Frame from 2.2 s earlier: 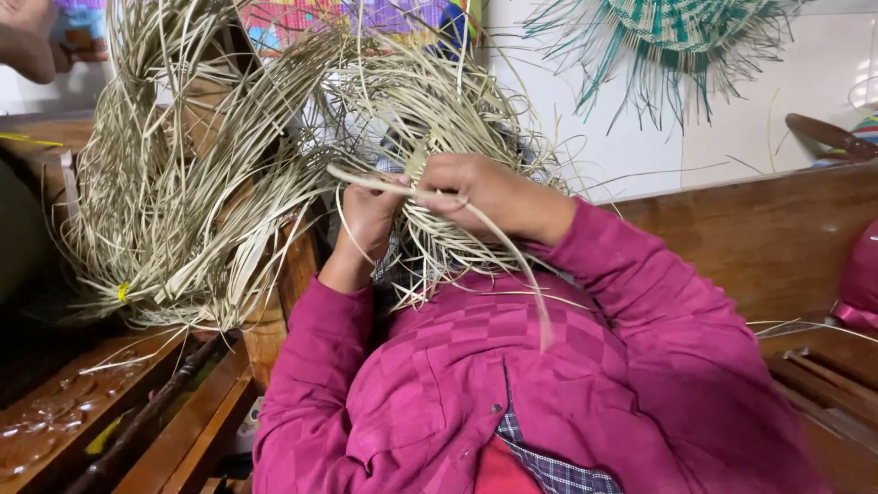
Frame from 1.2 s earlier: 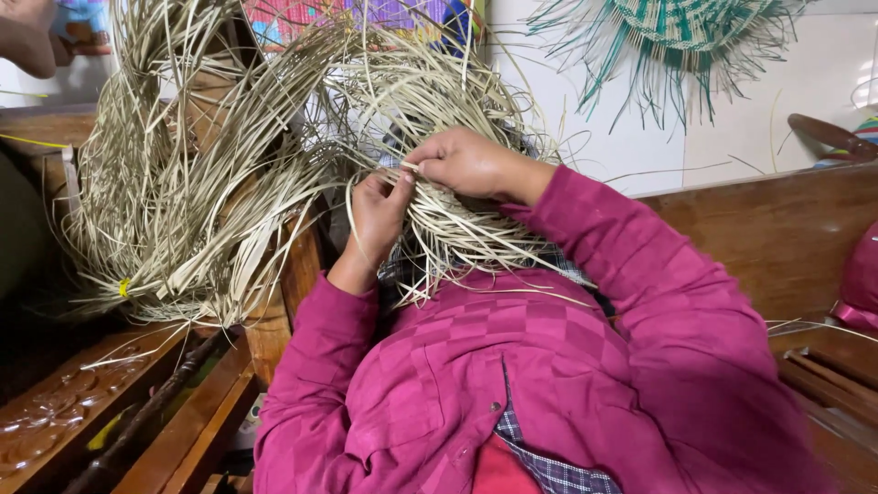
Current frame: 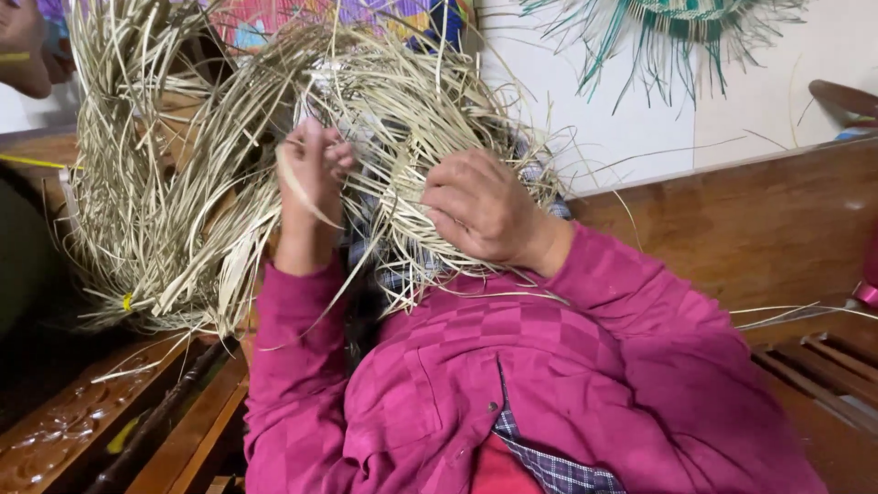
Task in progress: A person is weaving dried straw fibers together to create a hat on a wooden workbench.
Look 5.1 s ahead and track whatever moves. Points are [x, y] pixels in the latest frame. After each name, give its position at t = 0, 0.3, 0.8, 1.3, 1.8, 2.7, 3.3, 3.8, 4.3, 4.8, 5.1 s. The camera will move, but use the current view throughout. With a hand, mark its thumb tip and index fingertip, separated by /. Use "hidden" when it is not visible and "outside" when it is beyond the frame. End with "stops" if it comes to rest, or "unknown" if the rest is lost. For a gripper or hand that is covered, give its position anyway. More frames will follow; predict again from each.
left hand: [311, 114]/[323, 118] [385, 162]/[388, 184] [295, 101]/[331, 115] [408, 159]/[398, 169] [413, 160]/[406, 163] [411, 163]/[403, 164] [429, 190]/[423, 190] [425, 183]/[415, 187] [416, 176]/[414, 183] [416, 176]/[415, 181] [386, 166]/[378, 158]
right hand: [428, 217]/[420, 201] [411, 229]/[397, 225] [434, 244]/[425, 239] [431, 258]/[428, 249] [435, 192]/[431, 177] [482, 154]/[486, 164] [485, 154]/[475, 153] [493, 145]/[500, 126] [448, 212]/[443, 204] [437, 230]/[427, 205] [443, 231]/[433, 210]

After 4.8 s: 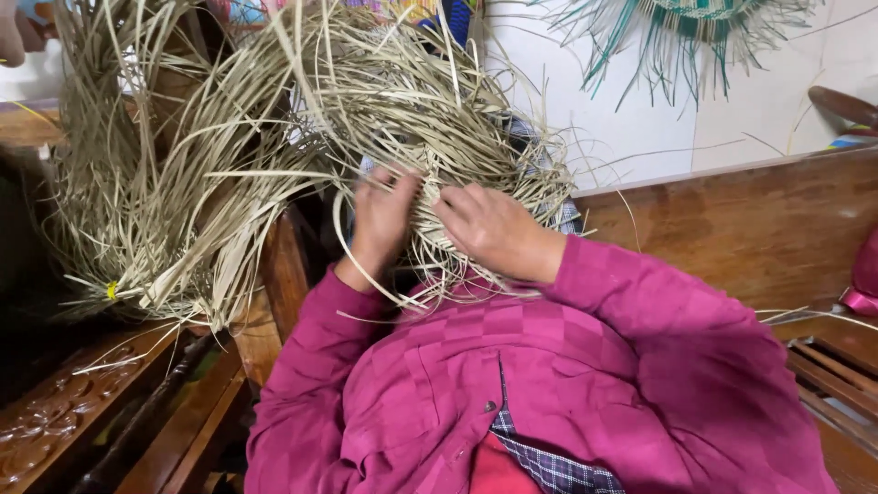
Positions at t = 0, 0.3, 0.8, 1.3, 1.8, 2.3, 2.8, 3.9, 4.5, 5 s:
left hand: [423, 172]/[421, 177] [393, 161]/[383, 151] [428, 167]/[420, 166] [433, 171]/[428, 168] [432, 169]/[426, 161] [425, 172]/[419, 163] [429, 169]/[424, 164] [416, 160]/[413, 157] [415, 157]/[413, 154] [406, 151]/[400, 150]
right hand: [443, 229]/[435, 204] [450, 231]/[440, 209] [439, 182]/[420, 178] [423, 171]/[432, 165] [425, 169]/[434, 163] [426, 168]/[432, 160] [430, 166]/[431, 161] [428, 168]/[427, 168] [415, 167]/[428, 169] [418, 170]/[424, 165]

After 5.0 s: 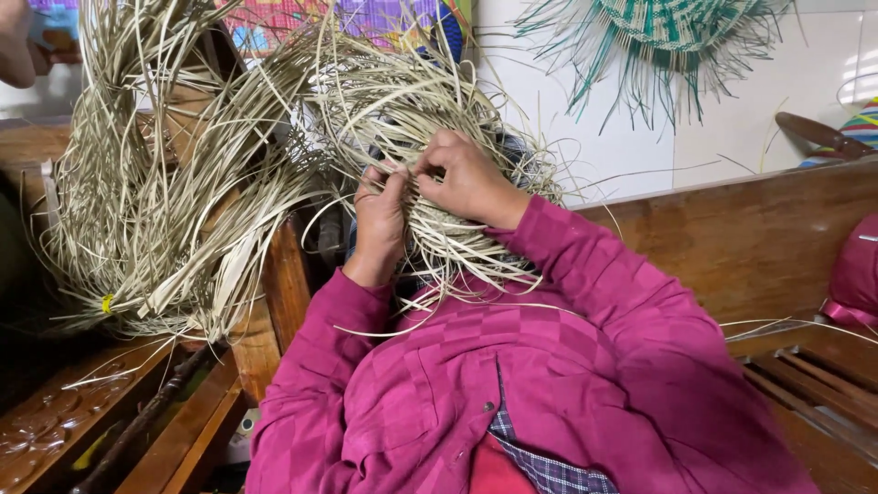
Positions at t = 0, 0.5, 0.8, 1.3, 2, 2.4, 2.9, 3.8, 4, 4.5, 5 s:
left hand: [406, 162]/[400, 161] [403, 168]/[399, 168] [395, 170]/[394, 170] [403, 162]/[403, 166] [429, 173]/[424, 172] [422, 175]/[418, 182] [420, 181]/[411, 193] [420, 195]/[416, 194] [420, 194]/[416, 197] [412, 201]/[411, 208] [408, 200]/[403, 212]
right hand: [417, 179]/[423, 175] [426, 177]/[427, 173] [426, 179]/[428, 173] [425, 172]/[440, 178] [439, 171]/[426, 169] [390, 310]/[383, 301] [387, 314]/[386, 309] [423, 235]/[418, 223] [446, 234]/[438, 230] [413, 199]/[417, 193] [396, 198]/[402, 189]

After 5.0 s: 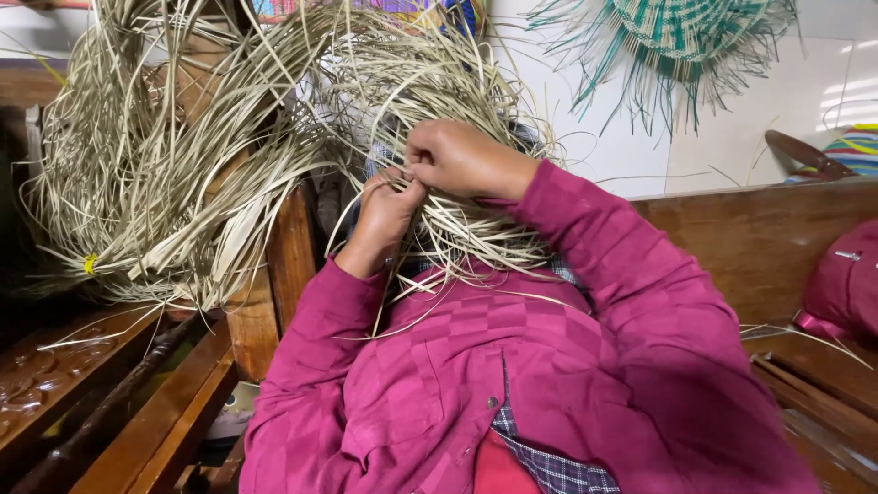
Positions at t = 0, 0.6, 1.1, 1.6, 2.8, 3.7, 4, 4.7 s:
left hand: [423, 178]/[417, 189] [437, 171]/[432, 171] [432, 170]/[431, 170] [436, 171]/[435, 171] [428, 174]/[428, 179] [432, 171]/[430, 175] [437, 170]/[437, 178] [442, 166]/[444, 170]
right hand: [412, 174]/[419, 165] [445, 195]/[453, 197] [446, 162]/[441, 148] [449, 176]/[458, 174] [423, 127]/[404, 116] [415, 156]/[418, 146] [420, 162]/[427, 151] [447, 180]/[454, 174]

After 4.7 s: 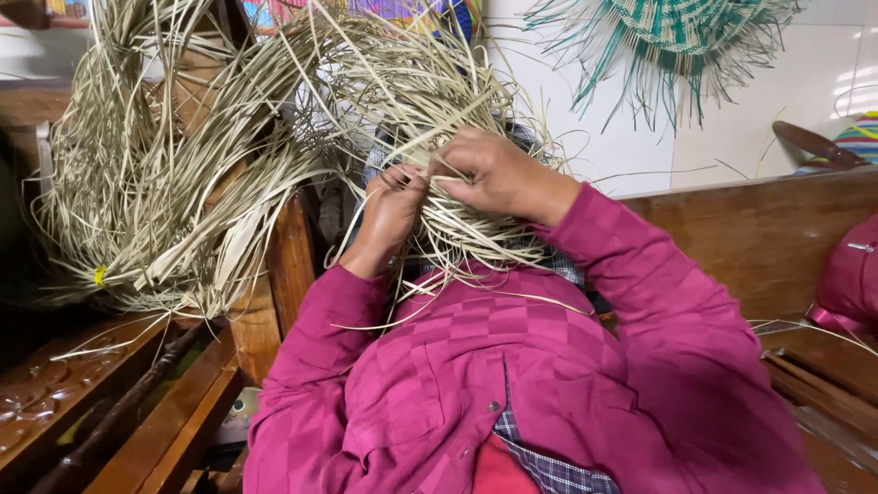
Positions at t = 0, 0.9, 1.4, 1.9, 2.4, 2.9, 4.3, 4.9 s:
right hand: [438, 183]/[445, 177] [439, 188]/[434, 181] [443, 195]/[455, 198] [443, 190]/[454, 185] [438, 182]/[449, 188] [412, 154]/[419, 178] [403, 148]/[416, 146] [459, 156]/[461, 149]

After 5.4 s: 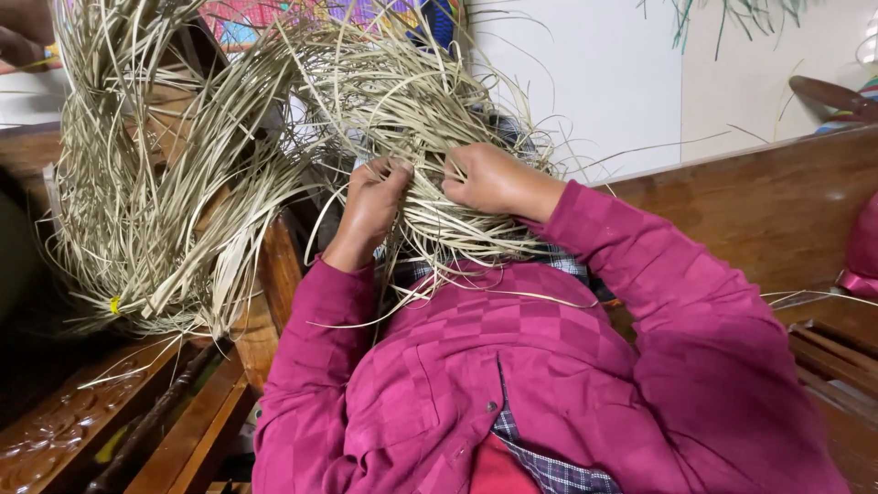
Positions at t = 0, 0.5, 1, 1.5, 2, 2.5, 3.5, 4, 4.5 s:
left hand: [416, 162]/[418, 172] [416, 159]/[418, 170] [417, 155]/[419, 165] [415, 163]/[415, 164] [417, 154]/[421, 155] [422, 157]/[421, 161] [418, 155]/[413, 155] [417, 166]/[407, 188] [411, 164]/[403, 166]
right hand: [443, 201]/[457, 196] [442, 185]/[443, 185] [415, 152]/[401, 151] [409, 161]/[415, 158] [400, 160]/[405, 152] [397, 152]/[409, 148] [451, 181]/[447, 168] [395, 140]/[401, 136] outside

